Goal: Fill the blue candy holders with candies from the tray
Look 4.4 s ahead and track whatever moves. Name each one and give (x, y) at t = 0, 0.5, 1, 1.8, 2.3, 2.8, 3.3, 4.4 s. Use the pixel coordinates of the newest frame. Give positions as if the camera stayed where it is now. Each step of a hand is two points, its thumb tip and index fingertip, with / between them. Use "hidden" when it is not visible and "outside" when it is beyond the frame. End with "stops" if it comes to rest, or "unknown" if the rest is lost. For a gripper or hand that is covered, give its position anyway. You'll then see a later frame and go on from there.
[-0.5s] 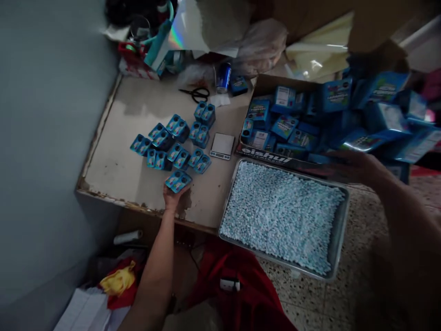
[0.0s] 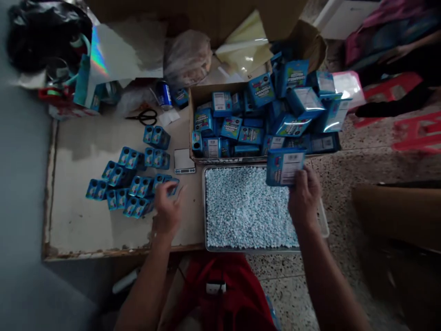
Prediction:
blue candy holder: (285, 167) (272, 188) (273, 195) (266, 196) (259, 204) (270, 210) (264, 215) (230, 195)
blue candy holder: (247, 150) (234, 143) (228, 170) (232, 185) (244, 188) (249, 194) (244, 199) (212, 184)
left hand: (186, 186)/(174, 186) (245, 144)/(239, 133) (251, 182)/(242, 175) (250, 196)/(245, 197) (257, 217)/(265, 191) (265, 220)/(269, 191) (257, 213)/(259, 200) (236, 206)/(230, 187)
right hand: (297, 171)/(289, 164) (270, 198)/(277, 190) (286, 200)/(282, 190) (263, 198)/(269, 185) (266, 195)/(265, 189) (281, 192)/(275, 202) (279, 195)/(267, 210) (284, 186)/(280, 180)

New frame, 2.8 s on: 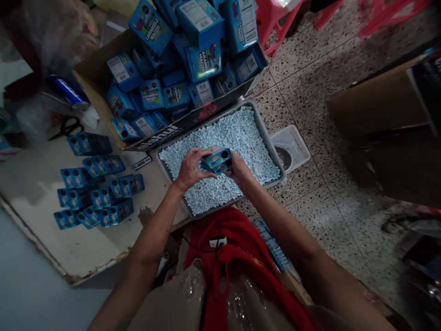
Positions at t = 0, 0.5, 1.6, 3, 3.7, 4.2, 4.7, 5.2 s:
blue candy holder: (220, 168) (217, 175) (185, 171) hidden (202, 165) (198, 172) (214, 152) (206, 173)
blue candy holder: (217, 159) (214, 165) (180, 165) hidden (200, 157) (190, 169) (205, 147) (203, 165)
left hand: (219, 179)/(213, 151) (214, 176)/(208, 163) (190, 179)/(185, 163) unknown
right hand: (224, 147)/(225, 158) (221, 151)/(219, 170) (232, 138)/(229, 134) (227, 143)/(218, 141) (222, 152)/(207, 159) (226, 182)/(232, 170) unknown

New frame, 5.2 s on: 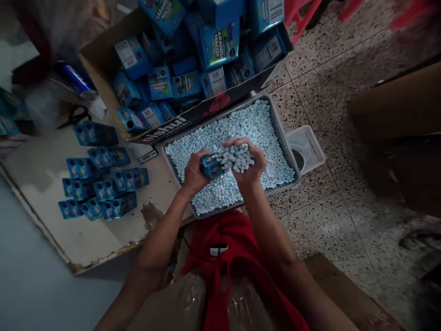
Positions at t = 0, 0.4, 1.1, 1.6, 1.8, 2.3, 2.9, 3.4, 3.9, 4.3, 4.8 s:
blue candy holder: (213, 170) (210, 171) (198, 168) (194, 171) (195, 169) (191, 172) (205, 165) (196, 162) (203, 177) (198, 175) (210, 178)
blue candy holder: (209, 162) (206, 164) (194, 159) (190, 163) (192, 162) (188, 163) (202, 157) (192, 154) (198, 169) (194, 165) (207, 170)
left hand: (219, 174)/(208, 153) (217, 177)/(204, 159) (206, 174)/(190, 157) (203, 176)/(186, 159) (203, 175)/(187, 159) (191, 179)/(186, 162) (204, 172)/(204, 153) (197, 172)/(194, 152) (198, 184)/(196, 165) (197, 185)/(192, 164) (206, 187)/(206, 166)
right hand: (251, 145)/(233, 148) (243, 147)/(223, 152) (232, 130)/(236, 126) (222, 147)/(223, 148) (232, 142)/(218, 152) (225, 147)/(224, 148) (221, 150)/(210, 159) (236, 167)/(236, 168) (215, 175)/(215, 158) (224, 152)/(227, 154) (225, 155)/(219, 162)

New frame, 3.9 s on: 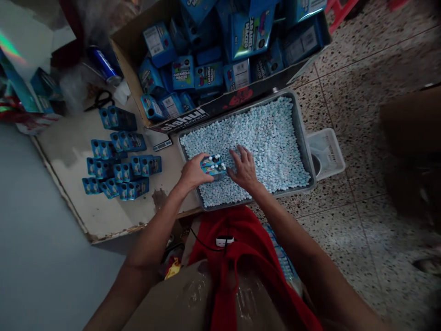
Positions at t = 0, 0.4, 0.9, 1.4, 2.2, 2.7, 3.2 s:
blue candy holder: (214, 169) (210, 167) (222, 171) (223, 169) (160, 189) hidden hidden
blue candy holder: (211, 161) (207, 157) (219, 163) (220, 160) (147, 191) hidden hidden
left hand: (209, 176)/(209, 157) (209, 177)/(205, 155) (216, 179)/(219, 159) (215, 174)/(219, 154) (169, 193)/(151, 188) unknown
right hand: (226, 169)/(228, 152) (238, 147)/(241, 149) (242, 149)/(235, 156) (253, 155)/(247, 160) unknown

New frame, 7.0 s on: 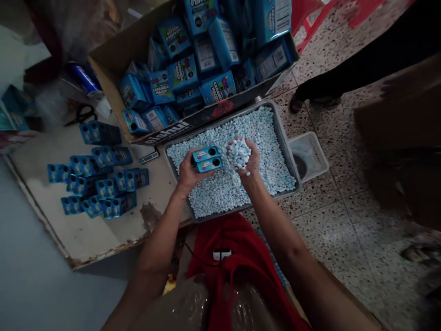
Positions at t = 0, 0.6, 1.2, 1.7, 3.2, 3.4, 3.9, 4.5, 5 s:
pair of blue candy holders: (207, 160) (210, 168) (210, 164) (200, 162) (201, 163) (203, 162) (201, 161) (197, 167) (198, 170)
left hand: (217, 174)/(204, 152) (219, 176)/(207, 157) (220, 172)/(207, 154) (214, 164)/(192, 156) (215, 172)/(201, 155) (216, 171)/(202, 154) (211, 169)/(195, 156) (208, 177)/(192, 161) (213, 182)/(199, 163)
right hand: (245, 138)/(238, 141) (245, 140)/(231, 147) (229, 147)/(218, 162) (243, 181)/(248, 172) (239, 145)/(218, 153) (226, 155)/(209, 161) (228, 146)/(236, 133) (232, 152)/(223, 157) (232, 147)/(211, 152)

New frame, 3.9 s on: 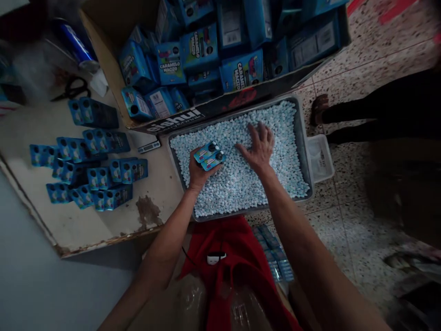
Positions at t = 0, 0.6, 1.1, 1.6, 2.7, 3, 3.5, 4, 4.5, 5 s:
pair of blue candy holders: (209, 156) (205, 163) (207, 167) (211, 165) (187, 193) (130, 214) (66, 201) (0, 189) outside outside
blue candy holder: (200, 46) (200, 46) (200, 46) (200, 46) (200, 46) (200, 46) (200, 46) (194, 60) (180, 84) (222, 130)
blue candy holder: (135, 64) (135, 64) (135, 64) (135, 64) (135, 64) (135, 64) (135, 64) (135, 64) (127, 56) (161, 141)
left hand: (220, 166)/(202, 150) (216, 175)/(200, 155) (222, 182)/(208, 159) (223, 175)/(207, 155) (193, 209)/(174, 179) (142, 222)/(114, 212) unknown
right hand: (240, 142)/(250, 127) (252, 150)/(238, 155) (259, 145)/(229, 149) (236, 159)/(220, 167) (194, 199)/(189, 180) (168, 213)/(163, 181) (204, 143)/(210, 135) (203, 74)/(195, 41) (184, 115)/(183, 60) (230, 128)/(228, 121)

